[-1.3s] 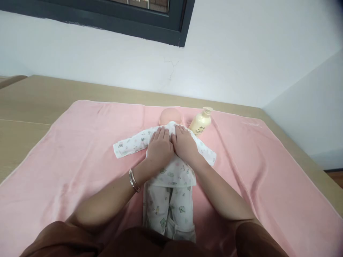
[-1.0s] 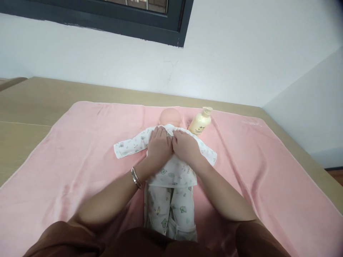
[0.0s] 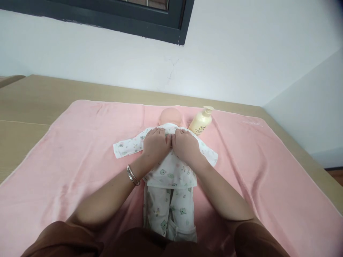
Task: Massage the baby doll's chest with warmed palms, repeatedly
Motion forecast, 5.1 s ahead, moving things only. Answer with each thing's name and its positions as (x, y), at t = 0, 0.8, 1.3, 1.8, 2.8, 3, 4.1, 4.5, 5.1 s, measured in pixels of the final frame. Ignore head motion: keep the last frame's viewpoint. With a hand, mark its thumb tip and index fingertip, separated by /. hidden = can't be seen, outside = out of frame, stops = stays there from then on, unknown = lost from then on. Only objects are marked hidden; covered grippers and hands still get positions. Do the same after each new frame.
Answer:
left hand: (168, 135)/(165, 135) (169, 139)/(166, 131) (167, 137)/(164, 133) (166, 138)/(164, 140) (167, 135)/(166, 132) (165, 133)/(166, 132) (166, 136)/(166, 139) (167, 133)/(166, 129) (158, 126)/(156, 117)
right hand: (174, 135)/(176, 137) (173, 132)/(175, 133) (174, 131)/(175, 133) (172, 133)/(176, 129) (171, 133)/(174, 131) (170, 134)/(173, 133) (170, 139)/(172, 129) (173, 130)/(173, 128) (172, 132)/(171, 120)

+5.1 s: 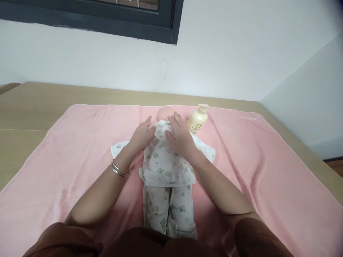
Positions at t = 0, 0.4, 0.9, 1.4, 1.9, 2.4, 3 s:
left hand: (154, 126)/(152, 118) (134, 114)/(131, 103) (136, 114)/(134, 104) (164, 101)/(173, 105) (181, 94)/(191, 99) (160, 102)/(171, 105) (151, 115)/(163, 116)
right hand: (167, 131)/(167, 119) (162, 137)/(163, 124) (161, 138)/(163, 125) (182, 120)/(177, 107) (198, 116)/(195, 102) (199, 116)/(193, 103) (197, 118)/(194, 103)

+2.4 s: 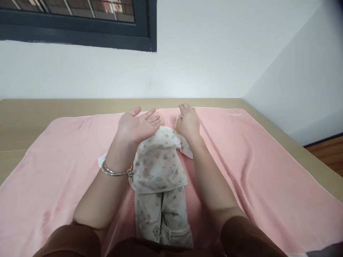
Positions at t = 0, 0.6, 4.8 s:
left hand: (142, 109)/(155, 111) (133, 124)/(148, 122) unknown
right hand: (184, 118)/(177, 107) (182, 121)/(178, 106) (202, 146)/(213, 86)

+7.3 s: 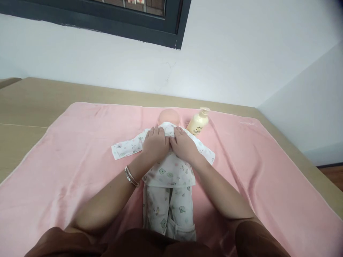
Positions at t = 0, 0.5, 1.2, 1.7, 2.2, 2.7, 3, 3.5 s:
left hand: (167, 137)/(164, 129) (165, 133)/(164, 132) (147, 123)/(137, 106) (166, 117)/(170, 115) (184, 97)/(195, 103) (173, 109)/(186, 110) (173, 119)/(181, 120) (168, 112)/(182, 111)
right hand: (171, 137)/(174, 129) (170, 137)/(173, 128) (164, 141)/(164, 129) (180, 129)/(182, 113) (198, 124)/(199, 106) (196, 119)/(197, 106) (195, 121)/(197, 107) (174, 133)/(175, 108)

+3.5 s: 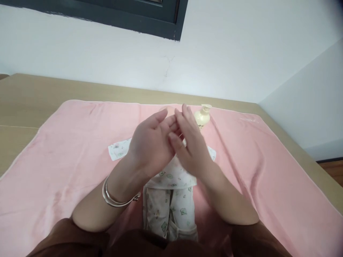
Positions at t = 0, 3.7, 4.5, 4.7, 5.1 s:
left hand: (168, 111)/(183, 109) (181, 142)/(189, 129) (158, 133)/(163, 128) (159, 133)/(163, 128) (162, 135)/(164, 128)
right hand: (174, 134)/(176, 106) (198, 155)/(207, 120) (165, 144)/(165, 132) (169, 136)/(171, 126) (167, 140)/(167, 127)

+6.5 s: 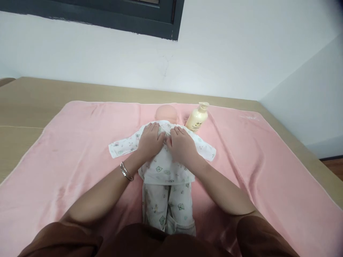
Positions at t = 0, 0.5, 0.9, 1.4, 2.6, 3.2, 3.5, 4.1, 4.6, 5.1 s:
right hand: (168, 136)/(171, 130) (169, 134)/(174, 125) (169, 133)/(174, 126) (168, 138)/(173, 132) (168, 136)/(168, 128) (168, 134)/(171, 125) (169, 134)/(170, 125) (169, 134)/(170, 124) (169, 136)/(172, 135) (170, 134)/(173, 136)

